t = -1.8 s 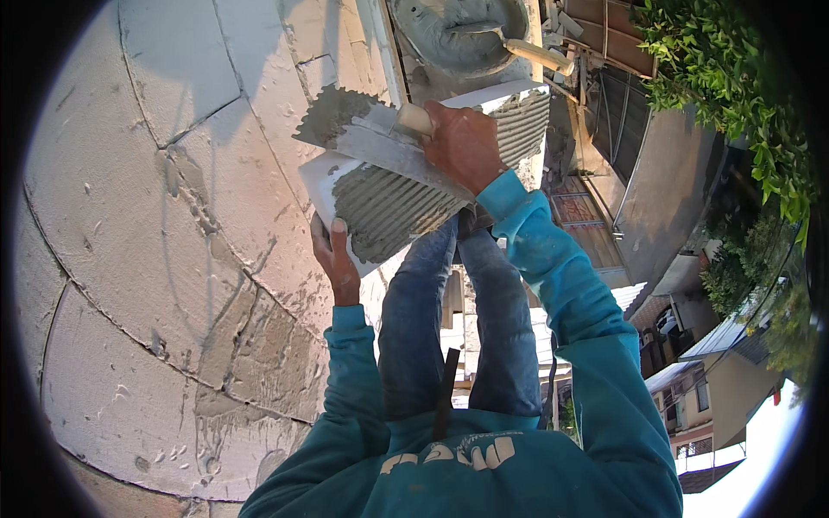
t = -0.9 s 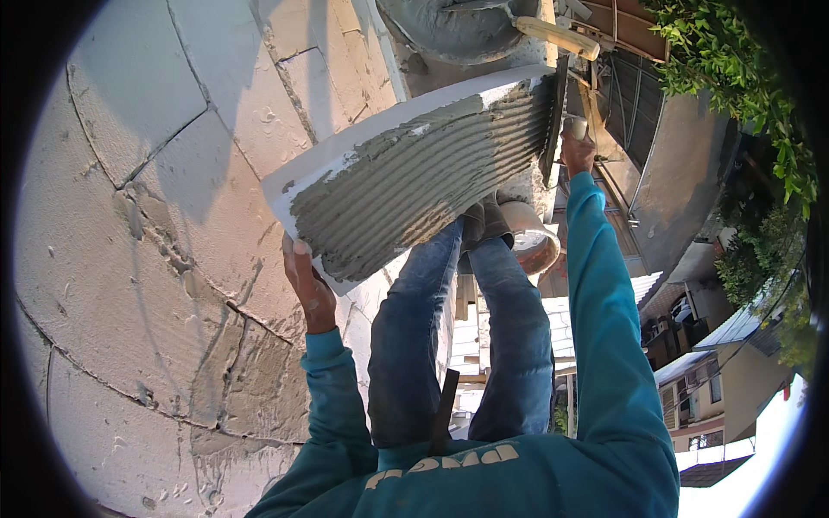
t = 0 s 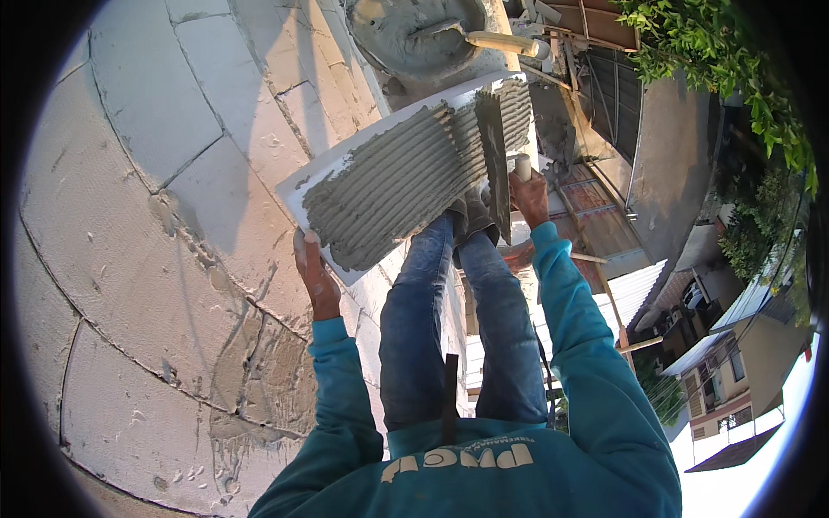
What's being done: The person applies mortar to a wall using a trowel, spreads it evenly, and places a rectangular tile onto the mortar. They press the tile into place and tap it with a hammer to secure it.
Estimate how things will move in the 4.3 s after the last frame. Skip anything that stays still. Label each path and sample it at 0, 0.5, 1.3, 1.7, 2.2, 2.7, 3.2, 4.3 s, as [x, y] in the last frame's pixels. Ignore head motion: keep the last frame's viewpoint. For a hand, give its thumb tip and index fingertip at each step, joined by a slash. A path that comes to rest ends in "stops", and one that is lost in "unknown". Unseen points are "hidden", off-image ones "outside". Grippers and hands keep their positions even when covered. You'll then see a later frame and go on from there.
white rectangular block tile: [404, 171] [408, 172] [405, 165] [402, 158] [400, 154] [408, 157] [409, 161] [409, 178]
notched trowel with wooden handle: [500, 166] [502, 163] [442, 172] [533, 149] [535, 121] [544, 192] [492, 148] [468, 57]
left hand: [308, 234]/[311, 218] [301, 234]/[299, 220] [280, 218]/[286, 203] [271, 213]/[278, 197] [269, 215]/[275, 205] [274, 215]/[283, 200] [283, 214]/[292, 198] [307, 228]/[315, 215]
right hand: [503, 175]/[504, 177] [510, 169]/[515, 167] [464, 176]/[468, 166] [535, 154]/[537, 157] [544, 135]/[552, 136] [552, 199]/[560, 194] [508, 158]/[514, 147] [484, 56]/[476, 57]

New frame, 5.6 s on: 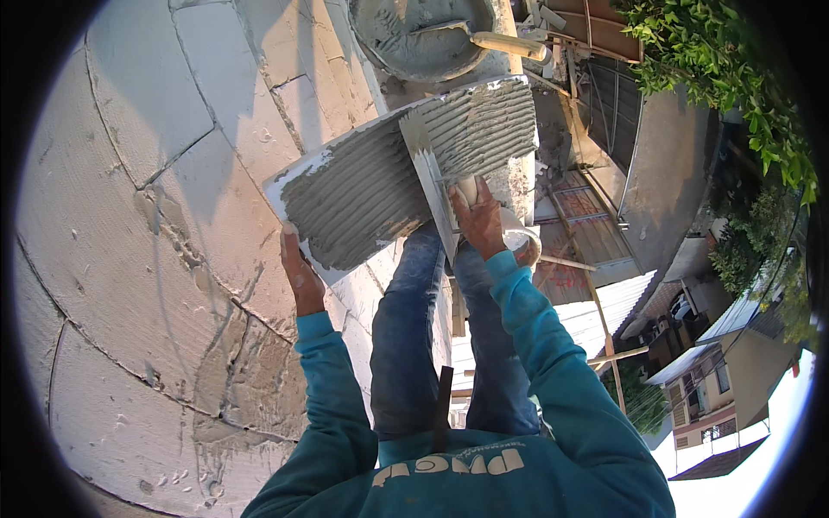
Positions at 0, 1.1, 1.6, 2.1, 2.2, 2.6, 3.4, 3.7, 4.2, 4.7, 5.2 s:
white rectangular block tile: [408, 171] [395, 157] [398, 153] [391, 156] [394, 154] [386, 163] [408, 160] [409, 162] [407, 165] [453, 197] [599, 488]
notched trowel with wooden handle: [435, 185] [552, 130] [544, 136] [526, 114] [517, 122] [477, 90] [423, 38] stops
left hand: [285, 228]/[296, 211] [245, 212]/[258, 202] [247, 205]/[254, 197] [246, 209]/[255, 201] [247, 210]/[252, 201] [266, 207]/[274, 196] [278, 211]/[287, 203] [271, 212]/[275, 209] [275, 203]/[290, 194] [298, 232]/[323, 224] [223, 447]/[215, 396]
right hand: [452, 190]/[467, 176] [560, 129]/[558, 133] [546, 150]/[550, 138] [536, 117]/[548, 108] [528, 129]/[536, 115] [500, 112]/[522, 89] [566, 127]/[567, 128] [544, 148]/[515, 154] [536, 147]/[517, 142] [603, 211]/[581, 197] unknown

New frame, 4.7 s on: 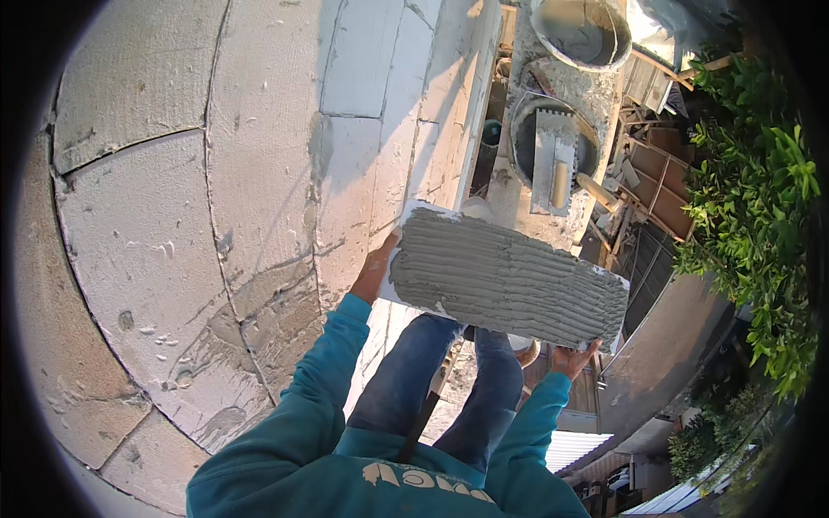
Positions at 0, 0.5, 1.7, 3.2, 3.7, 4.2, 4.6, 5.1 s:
white rectangular block tile: [505, 278] [606, 421] hidden hidden hidden hidden hidden hidden
left hand: [389, 235]/[402, 242] [275, 339]/[301, 295] unknown
right hand: [601, 339]/[588, 325] [717, 485]/[734, 432] unknown

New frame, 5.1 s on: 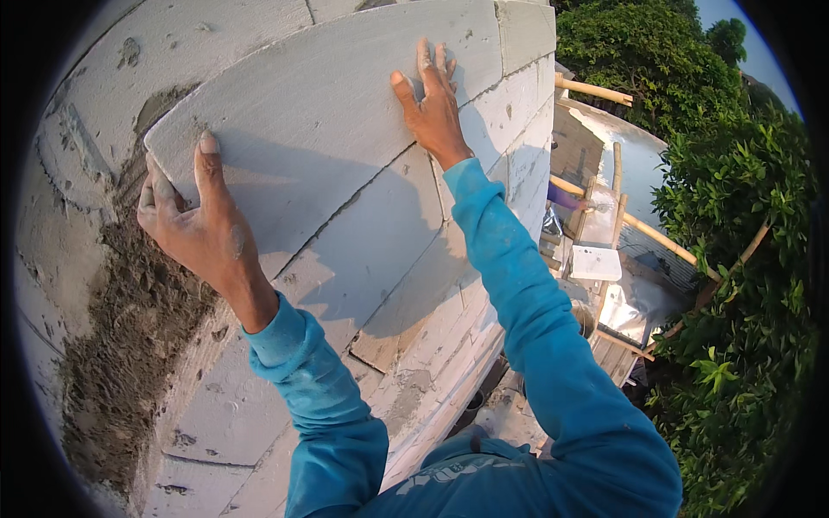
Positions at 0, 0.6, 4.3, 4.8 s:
white rectangular block tile: [330, 117] [314, 139] hidden [305, 50]
left hand: [214, 137]/[167, 153] [201, 157]/[162, 165] [291, 266]/[258, 256] [173, 312]/[143, 317]
right hand: [387, 85]/[421, 46] [389, 68]/[436, 15] [523, 342]/[527, 330] [529, 343]/[530, 344]

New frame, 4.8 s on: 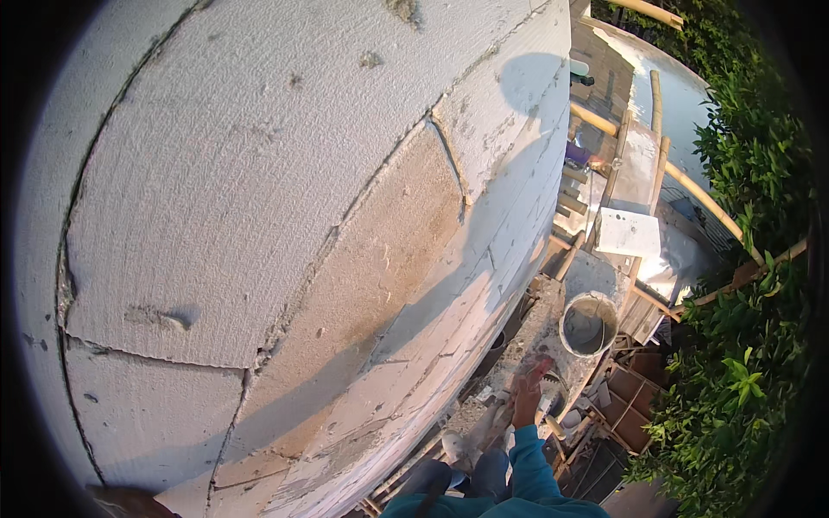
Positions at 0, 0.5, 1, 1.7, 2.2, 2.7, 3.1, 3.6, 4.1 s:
white rectangular block tile: [117, 65] [84, 228] hidden hidden hidden hidden hidden hidden hidden
red claw hammer: [532, 379] [522, 398] hidden hidden hidden hidden hidden [68, 427] [88, 432]
left hand: [96, 465]/[87, 463] [112, 467]/[108, 462] [113, 461]/[82, 448] [97, 455]/[81, 433] [96, 459]/[82, 435] [92, 449]/[97, 438] [83, 454]/[97, 448] [82, 455]/[87, 438] [89, 463]/[93, 448]
right hand: [528, 377]/[530, 374] [514, 406]/[515, 404] unknown

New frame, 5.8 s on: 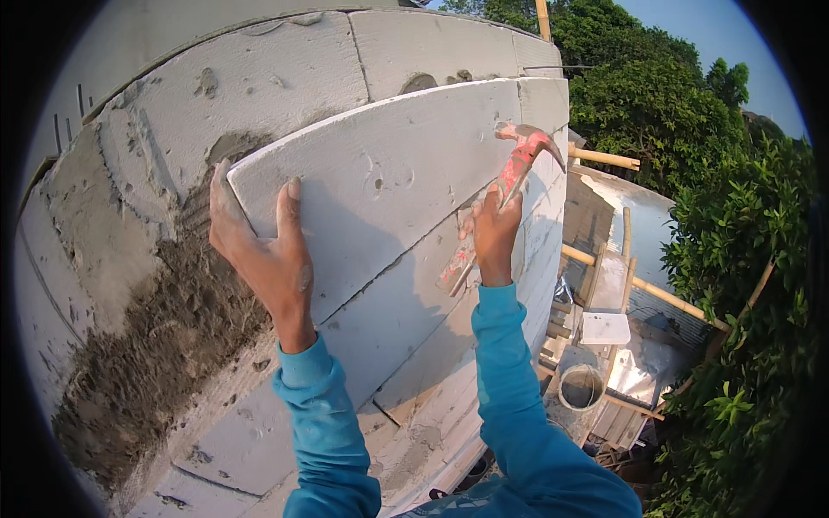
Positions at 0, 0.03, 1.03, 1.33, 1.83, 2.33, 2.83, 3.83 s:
white rectangular block tile: [382, 181] [381, 180] [351, 185] [346, 184] [338, 177] [338, 169] [334, 180] [321, 198]
red claw hammer: [509, 181] [514, 182] [479, 207] [466, 211] [472, 205] [516, 185] [516, 103] [417, 118]
left hand: [293, 185]/[225, 166] [293, 186]/[226, 166] [302, 180]/[232, 159] [304, 182]/[234, 162] [307, 189]/[231, 164] [316, 188]/[237, 162] [320, 185]/[239, 181] [313, 234]/[262, 220]
right hand: [489, 185]/[490, 188] [493, 188]/[492, 191] [455, 220]/[458, 217] [447, 233]/[453, 220] [455, 219]/[457, 221] [498, 187]/[499, 183] [507, 118]/[509, 136] [423, 189]/[456, 131]

